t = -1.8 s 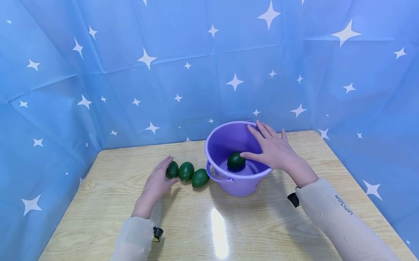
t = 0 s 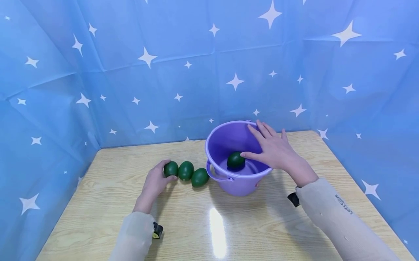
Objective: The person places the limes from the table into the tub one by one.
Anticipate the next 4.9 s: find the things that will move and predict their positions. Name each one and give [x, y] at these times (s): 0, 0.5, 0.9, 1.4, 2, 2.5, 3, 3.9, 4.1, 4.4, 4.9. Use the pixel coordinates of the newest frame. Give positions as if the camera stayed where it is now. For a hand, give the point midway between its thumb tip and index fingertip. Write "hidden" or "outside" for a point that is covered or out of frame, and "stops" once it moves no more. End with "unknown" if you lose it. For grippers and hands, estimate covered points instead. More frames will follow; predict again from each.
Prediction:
green lime: [171, 170] [172, 169] [171, 170] [170, 170] [167, 170] [167, 167] [169, 164] [169, 162] [170, 161] [171, 161] [173, 159]
left hand: [177, 168] [178, 168] [179, 169] [177, 168] [174, 168] [172, 166] [173, 163] [174, 161] [175, 160] [175, 159] [178, 159]

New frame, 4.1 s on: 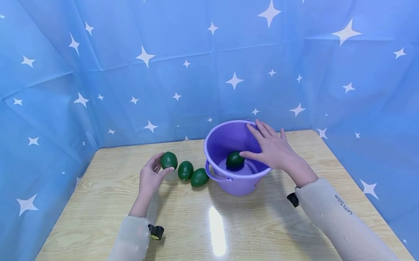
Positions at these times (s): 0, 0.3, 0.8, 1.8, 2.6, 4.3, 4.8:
green lime: [168, 161] [169, 161] [172, 160] [174, 157] [175, 156] stops
left hand: [174, 160] [174, 159] [177, 159] [179, 156] [180, 155] stops

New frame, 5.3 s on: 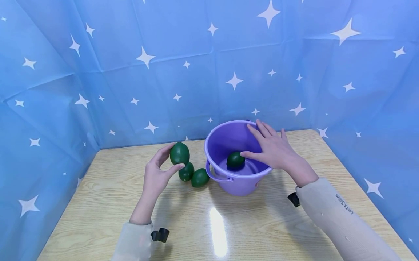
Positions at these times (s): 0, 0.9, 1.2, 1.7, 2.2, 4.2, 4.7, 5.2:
green lime: [179, 154] [181, 154] [183, 153] [184, 154] [185, 154] hidden [189, 150] [190, 148]

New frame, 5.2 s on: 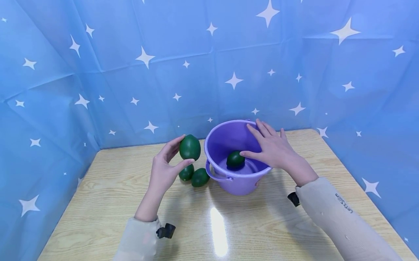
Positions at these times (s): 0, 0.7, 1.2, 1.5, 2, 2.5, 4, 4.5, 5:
green lime: [190, 148] [191, 147] [193, 146] [194, 145] [197, 145] [200, 144] [206, 143] [207, 143] [210, 142]

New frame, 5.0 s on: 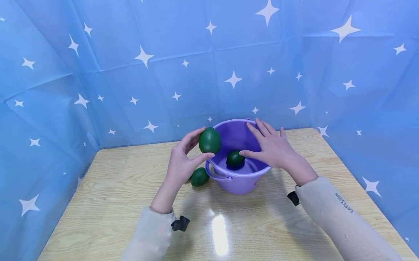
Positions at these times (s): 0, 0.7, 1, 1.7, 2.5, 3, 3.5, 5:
green lime: [209, 141] [211, 141] [212, 141] [215, 140] [217, 140] [218, 141] hidden [221, 142]

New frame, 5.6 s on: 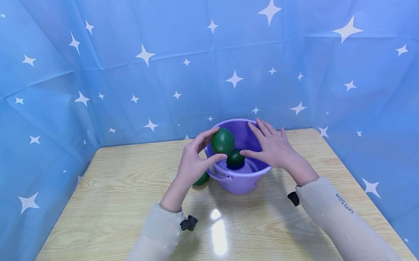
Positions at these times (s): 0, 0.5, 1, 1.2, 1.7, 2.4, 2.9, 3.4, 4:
green lime: [223, 142] [223, 142] [223, 142] [223, 142] [224, 142] [223, 142] [225, 165] stops
left hand: [227, 143] [228, 142] [228, 142] [228, 142] [228, 143] [228, 142] [225, 142] [221, 143] [213, 146]

